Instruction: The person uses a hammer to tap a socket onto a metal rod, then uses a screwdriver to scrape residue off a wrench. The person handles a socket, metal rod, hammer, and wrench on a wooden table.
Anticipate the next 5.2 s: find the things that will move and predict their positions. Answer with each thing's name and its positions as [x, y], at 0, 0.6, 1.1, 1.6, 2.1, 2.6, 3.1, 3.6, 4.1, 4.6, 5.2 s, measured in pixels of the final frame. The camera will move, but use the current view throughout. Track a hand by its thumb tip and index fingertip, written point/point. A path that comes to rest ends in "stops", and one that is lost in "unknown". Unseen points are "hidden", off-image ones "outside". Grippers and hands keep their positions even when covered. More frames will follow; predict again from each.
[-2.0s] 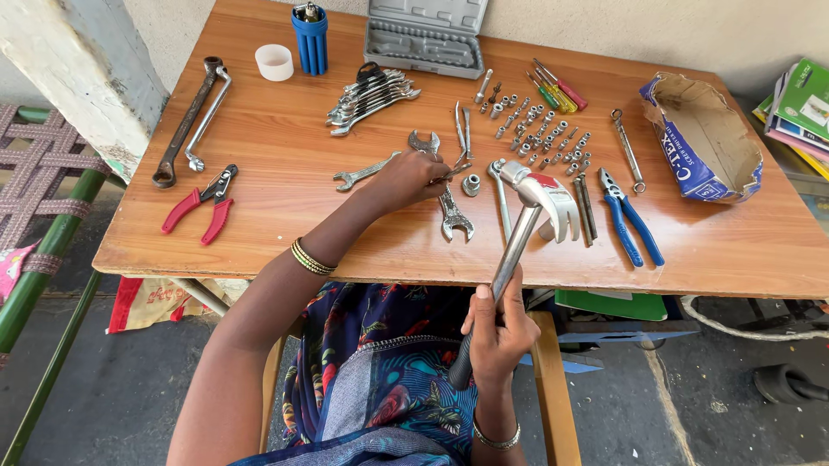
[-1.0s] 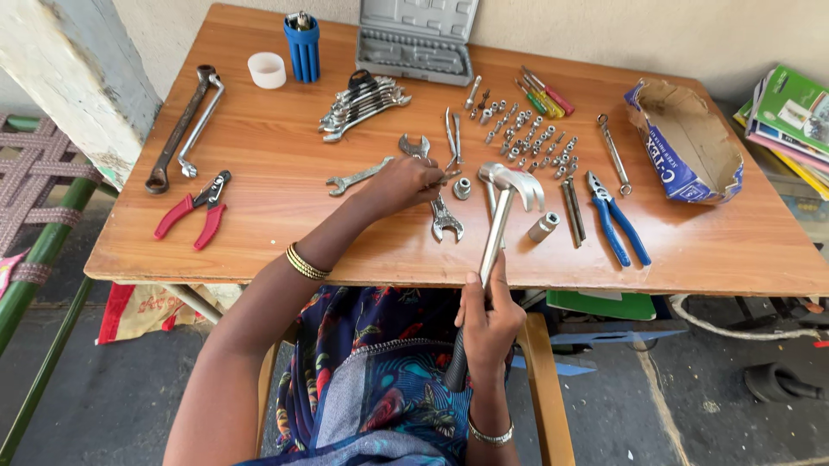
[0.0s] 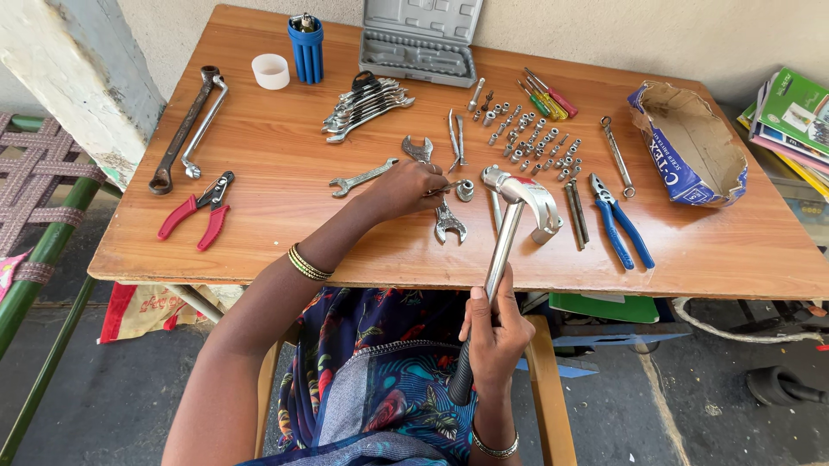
claw hammer with black grip: [492, 282] [470, 280] [499, 286] [486, 278] [468, 276] [487, 280] [490, 275] [488, 277] [462, 273] [489, 277] [491, 269]
small thin metal rod: [451, 186] [450, 189] [451, 178] [451, 176] [450, 173] [448, 169] [450, 173] [451, 173] [448, 177] [450, 168] [450, 165]
left hand: [440, 199]/[439, 192] [438, 200]/[438, 190] [437, 197]/[433, 189] [438, 192]/[437, 183] [437, 189]/[433, 180] [435, 182]/[431, 176] [436, 188]/[434, 181] [439, 185]/[433, 180] [435, 186]/[434, 178] stops
right hand: [477, 288]/[499, 257] [459, 277]/[479, 246] [482, 294]/[506, 263] [470, 285]/[495, 254] [457, 274]/[480, 245] [475, 280]/[495, 249] [474, 279]/[497, 246] [474, 278]/[495, 247] [454, 271]/[474, 239] [473, 280]/[497, 249] [477, 272]/[502, 240]

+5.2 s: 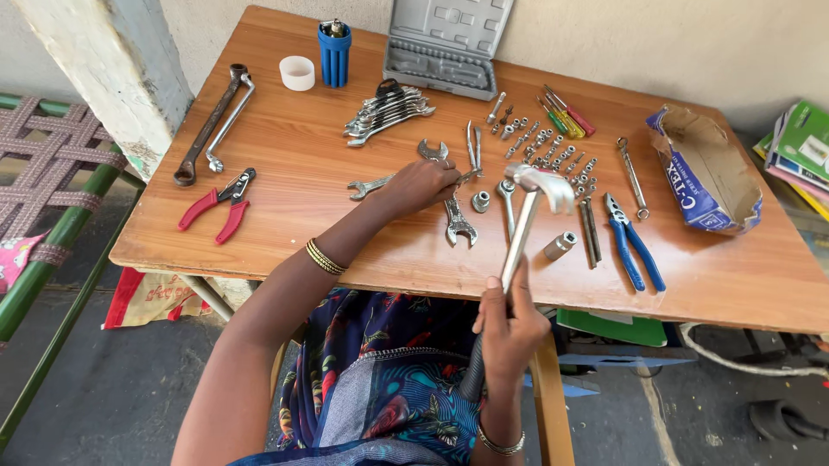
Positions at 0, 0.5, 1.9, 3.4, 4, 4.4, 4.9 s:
claw hammer with black grip: [505, 278] [492, 280] [478, 279] [471, 256] [496, 269] [495, 270] [479, 270]
small thin metal rod: [468, 176] [465, 174] [456, 163] stops
right hand: [492, 280]/[518, 251] [480, 273]/[504, 245] [470, 274]/[487, 244] [463, 253]/[481, 225] [486, 271]/[509, 237] [485, 270]/[508, 238] [472, 265]/[492, 234]

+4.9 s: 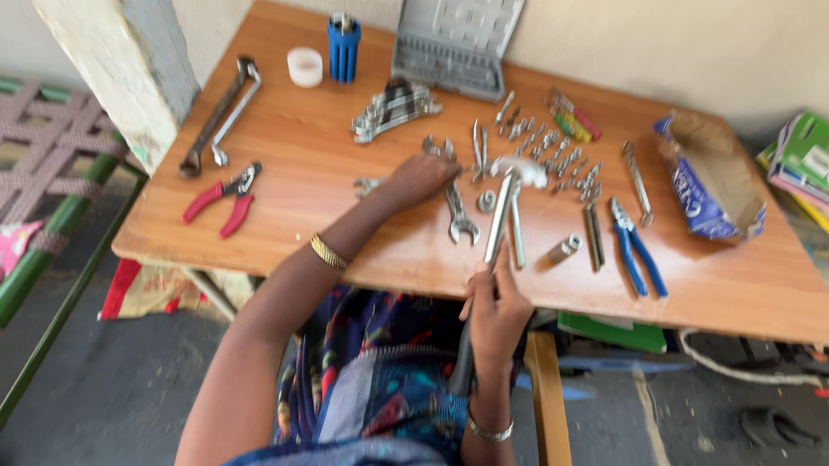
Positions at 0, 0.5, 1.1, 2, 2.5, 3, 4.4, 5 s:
claw hammer with black grip: [487, 272] [478, 270] [508, 294] [651, 234] [650, 245] [671, 240] [663, 231] [663, 231]
small open-end wrench: [369, 186] [369, 186] [369, 186] [369, 186] [397, 181] [383, 184] [360, 169] [348, 185]
stacked large open-end wrenches: [453, 199] [453, 195] [448, 194] [452, 196] [452, 196] [452, 196] [379, 196] [372, 178]
gray single-ended wrench: hidden hidden hidden [441, 186] [441, 186] [441, 186] [379, 183] [379, 166]
left hand: [455, 178]/[451, 174] [446, 171]/[453, 170] [433, 161]/[444, 156] [432, 179]/[443, 177] [416, 163]/[419, 158] [398, 183]/[398, 170] [398, 182]/[377, 171] [381, 184]/[365, 174]
right hand: [481, 266]/[501, 236] [475, 265]/[492, 233] [516, 276]/[504, 264] [637, 231]/[659, 203] [639, 241]/[640, 218] [653, 239]/[656, 214] [508, 188]/[505, 181] [439, 193]/[469, 168]

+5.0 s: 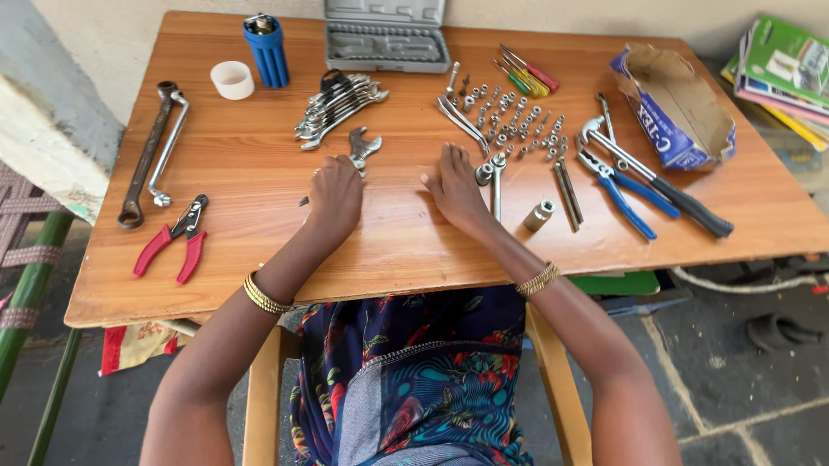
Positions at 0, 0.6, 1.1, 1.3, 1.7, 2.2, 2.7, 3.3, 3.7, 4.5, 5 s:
small open-end wrench: [326, 192] [317, 183] [293, 174] [265, 158] [93, 125] [208, 429] [123, 387] [23, 360] [248, 312] [422, 202] [394, 175]
stacked large open-end wrenches: [350, 179] [347, 180] [340, 166] [318, 170] stops
left hand: [361, 182]/[342, 176] [354, 183]/[340, 179] [340, 172]/[320, 161] [314, 162]/[295, 148] [190, 118]/[158, 121] [248, 377]/[243, 346] [215, 355]/[227, 329] [132, 323]/[136, 281] [314, 271]/[294, 245] [424, 202]/[426, 198] [403, 186]/[399, 178]
right hand: [423, 178]/[448, 144] [403, 128]/[418, 100] [355, 258]/[368, 209] [237, 322]/[232, 299] [176, 255]/[100, 293] [174, 247]/[88, 282] [173, 254]/[92, 286] [219, 340]/[180, 359] [328, 320]/[332, 295] [465, 252]/[462, 241] [566, 83]/[558, 84]

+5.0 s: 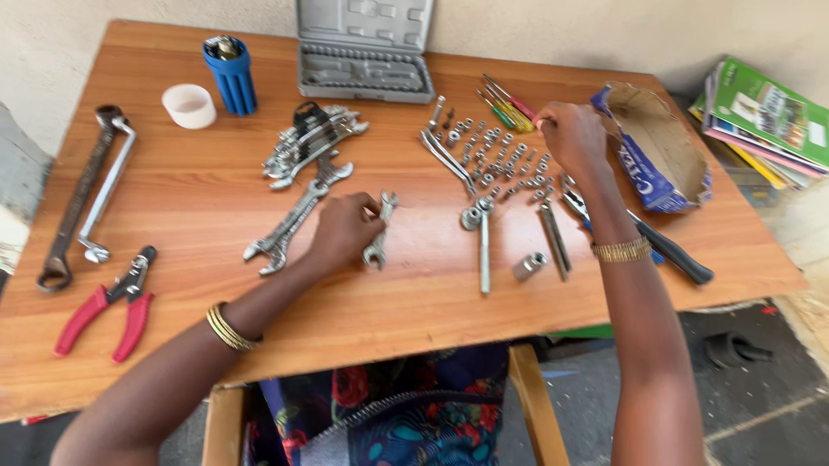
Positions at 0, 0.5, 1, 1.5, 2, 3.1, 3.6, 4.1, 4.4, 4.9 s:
small open-end wrench: [381, 230] [347, 201] [350, 228] stops
stacked large open-end wrenches: [298, 216] [298, 216] [298, 216] [291, 203] [297, 212] [346, 220] stops
green-handled screwdriver: [499, 111] [488, 109] [516, 73] [465, 177] [450, 253] [382, 204] [396, 194] [392, 193] [399, 192] [391, 211]
left hand: [382, 223]/[376, 214] [377, 224]/[373, 220] [374, 212]/[365, 209] [284, 205]/[271, 189] [305, 217]/[296, 204] [341, 258]/[362, 193] stops
right hand: [545, 120]/[537, 120] [494, 123]/[501, 115] [525, 82]/[536, 81] [474, 173]/[472, 165] [442, 248]/[448, 242] [372, 208]/[373, 207] [391, 212]/[383, 208] [378, 198]/[376, 207] [386, 193]/[384, 199] [376, 217]/[377, 214]

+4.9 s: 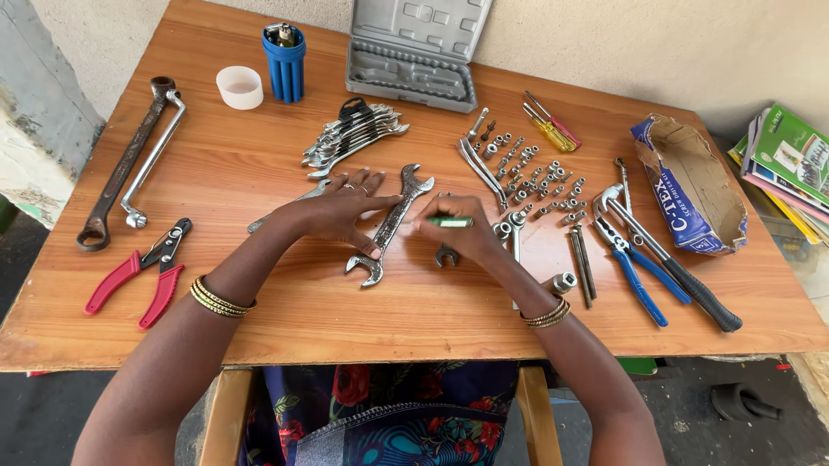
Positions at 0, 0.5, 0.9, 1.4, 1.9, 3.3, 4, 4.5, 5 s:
green-handled screwdriver: [438, 221] [438, 223] [444, 207] [451, 192] [451, 200] [426, 236] [438, 221] [442, 217] [463, 197]
left hand: [376, 261]/[402, 197] [379, 254]/[401, 193] [378, 254]/[401, 196] [376, 253]/[399, 195] [375, 259]/[400, 201] [365, 259]/[398, 187] [364, 268]/[399, 195] stops
right hand: [417, 224]/[418, 221] [416, 222]/[419, 226] [422, 214]/[425, 219] [432, 205]/[434, 208] [429, 200]/[430, 205] [411, 232]/[416, 229] [411, 231]/[413, 236] [421, 224]/[423, 227] [447, 189]/[444, 193]

